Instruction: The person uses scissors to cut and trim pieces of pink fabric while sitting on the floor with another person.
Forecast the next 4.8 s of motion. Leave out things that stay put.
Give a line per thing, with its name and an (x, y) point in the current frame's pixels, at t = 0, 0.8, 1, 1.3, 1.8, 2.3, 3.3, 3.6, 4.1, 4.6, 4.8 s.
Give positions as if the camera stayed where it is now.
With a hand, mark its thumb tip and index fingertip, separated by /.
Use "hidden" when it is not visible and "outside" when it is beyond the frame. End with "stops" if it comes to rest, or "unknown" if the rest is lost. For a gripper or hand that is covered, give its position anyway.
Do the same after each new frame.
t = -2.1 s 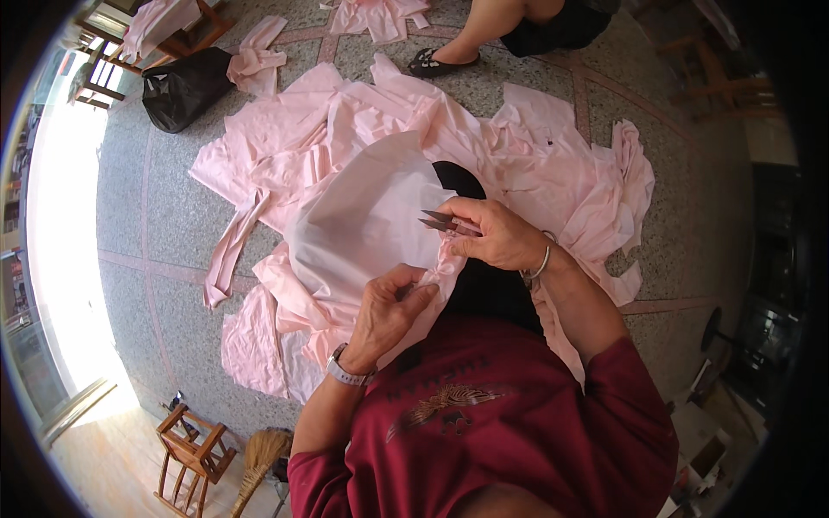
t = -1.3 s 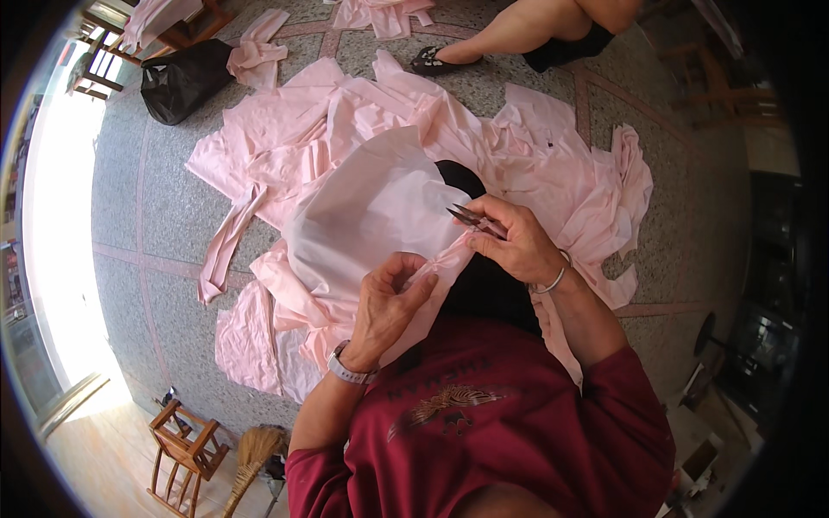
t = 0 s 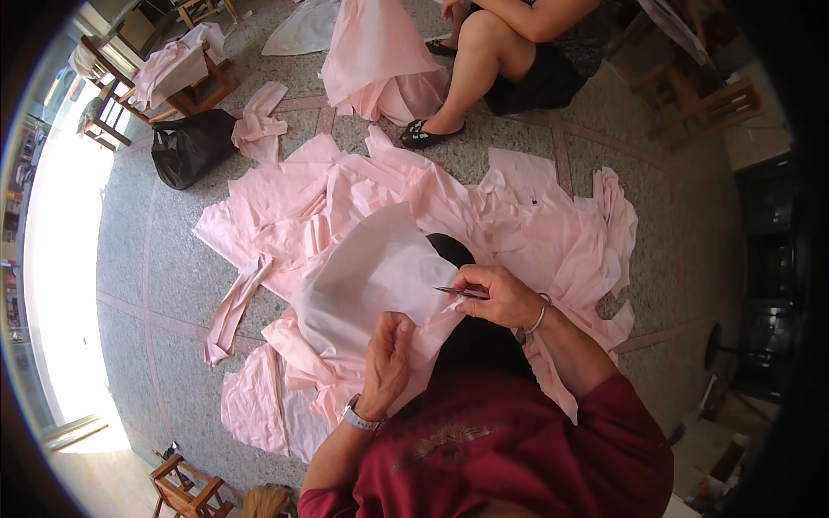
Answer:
small metal thread snips: (464, 293) (464, 282) (471, 270) (470, 271) (479, 259) (488, 259) (531, 239) (524, 239) (517, 243) (430, 323) (429, 331)
sheer pale pink fabric piece: (376, 298) (374, 300) (379, 293) (375, 298) (378, 297) (382, 302) (392, 303) (395, 298) (390, 297) (379, 300) (375, 305)
left hand: (408, 320)/(412, 331) (407, 322)/(408, 327) (407, 319)/(407, 325) (403, 320)/(406, 329) (416, 341)/(420, 342) (365, 342)/(356, 342) (353, 363)/(353, 366) (381, 348)/(380, 353) (414, 335)/(409, 336) (402, 332)/(416, 332) (398, 335)/(412, 334)
right hand: (460, 309)/(452, 296) (452, 294)/(467, 294) (460, 287)/(475, 289) (459, 286)/(468, 286) (466, 273)/(476, 278) (475, 272)/(480, 275) (507, 252)/(508, 254) (510, 249)/(511, 252) (505, 252)/(509, 249) (432, 334)/(430, 337) (432, 339)/(433, 346)

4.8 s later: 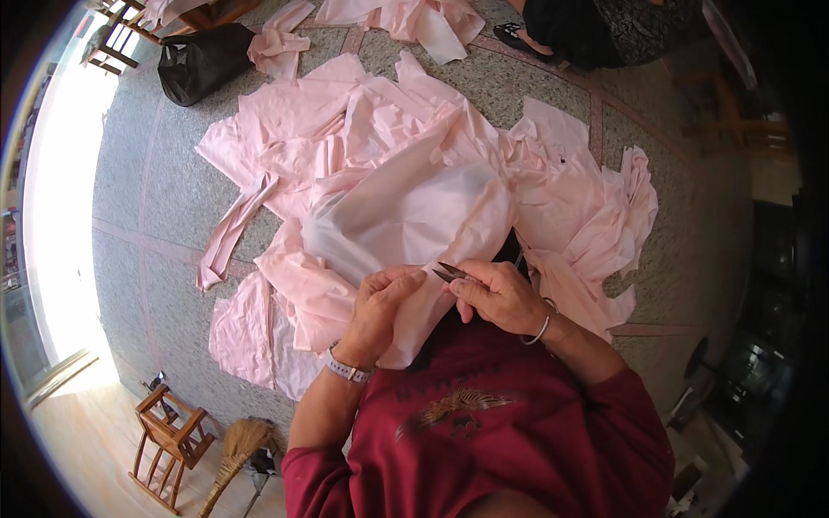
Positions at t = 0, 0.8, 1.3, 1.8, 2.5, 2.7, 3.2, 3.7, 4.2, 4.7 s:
small metal thread snips: (453, 275) (449, 277) (435, 288) (452, 304) (471, 278) (439, 280) (442, 274) (511, 212) (464, 256) (433, 299)
sheer pale pink fabric piece: (395, 237) (391, 237) (390, 237) (385, 244) (376, 247) (376, 245) (379, 242) (375, 237) stops
left hand: (417, 275)/(433, 275) (415, 275)/(430, 277) (422, 292)/(428, 283) (424, 297)/(428, 288) (416, 293)/(417, 292) (417, 288)/(419, 288) (423, 289)/(422, 279) (410, 286)/(405, 284) (419, 290)/(413, 286) (403, 307)/(404, 309)
right hand: (456, 285)/(454, 292) (451, 286)/(455, 297) (435, 296)/(439, 313) (456, 319)/(463, 329) (448, 301)/(458, 281) (440, 296)/(446, 283) (424, 289)/(428, 293) (479, 228)/(479, 239) (467, 264)/(472, 257) (461, 311)/(432, 307)

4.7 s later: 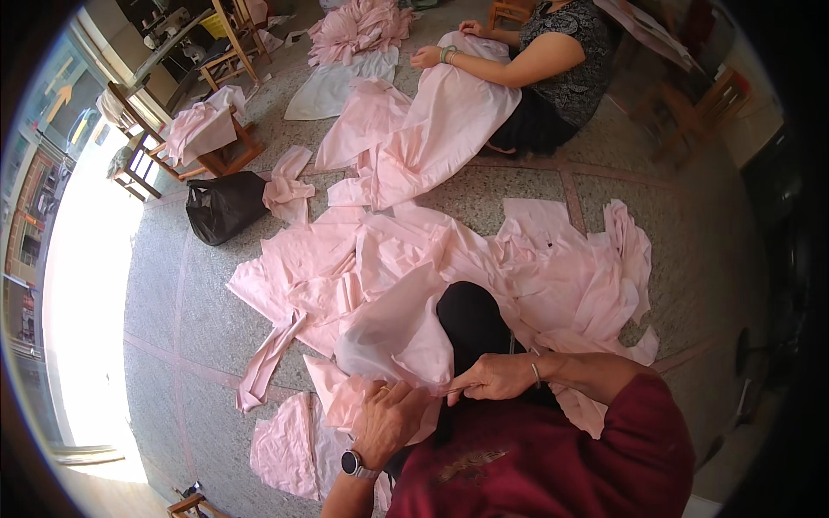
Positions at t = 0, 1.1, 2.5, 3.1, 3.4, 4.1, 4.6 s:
small metal thread snips: (446, 390) (448, 359) (466, 358) (509, 321) (497, 325) stops
sheer pale pink fabric piece: (389, 347) (395, 356) (390, 376) (407, 367) (412, 365) (406, 364) (405, 364)
left hand: (422, 400)/(423, 401) (445, 407)/(442, 402) (392, 411)/(386, 398) (352, 427)/(348, 425) outside unknown
right hand: (469, 394)/(446, 396) (432, 377)/(428, 386) (455, 370)/(452, 363) (496, 334)/(496, 329) (488, 336)/(489, 330) (485, 343)/(490, 337) (485, 343)/(488, 336)

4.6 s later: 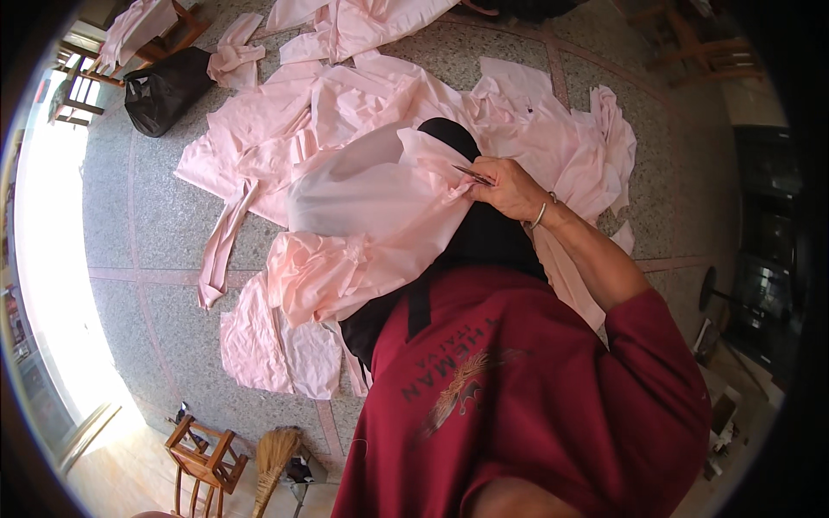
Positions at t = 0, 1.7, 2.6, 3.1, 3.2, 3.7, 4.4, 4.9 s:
small metal thread snips: (475, 176) (481, 194) (418, 159) (528, 167) (528, 170) (465, 213) (457, 224) (453, 224)
sheer pale pink fabric piece: (368, 219) (370, 200) (361, 210) (395, 202) (395, 204) (390, 202) (379, 210) (376, 211)
right hand: (465, 194)/(467, 186) (472, 199)/(466, 190) (430, 173)/(416, 175) (517, 183)/(519, 189) (516, 182)/(516, 188) (471, 219)/(466, 213) (463, 231)/(450, 236) (459, 231)/(450, 236)

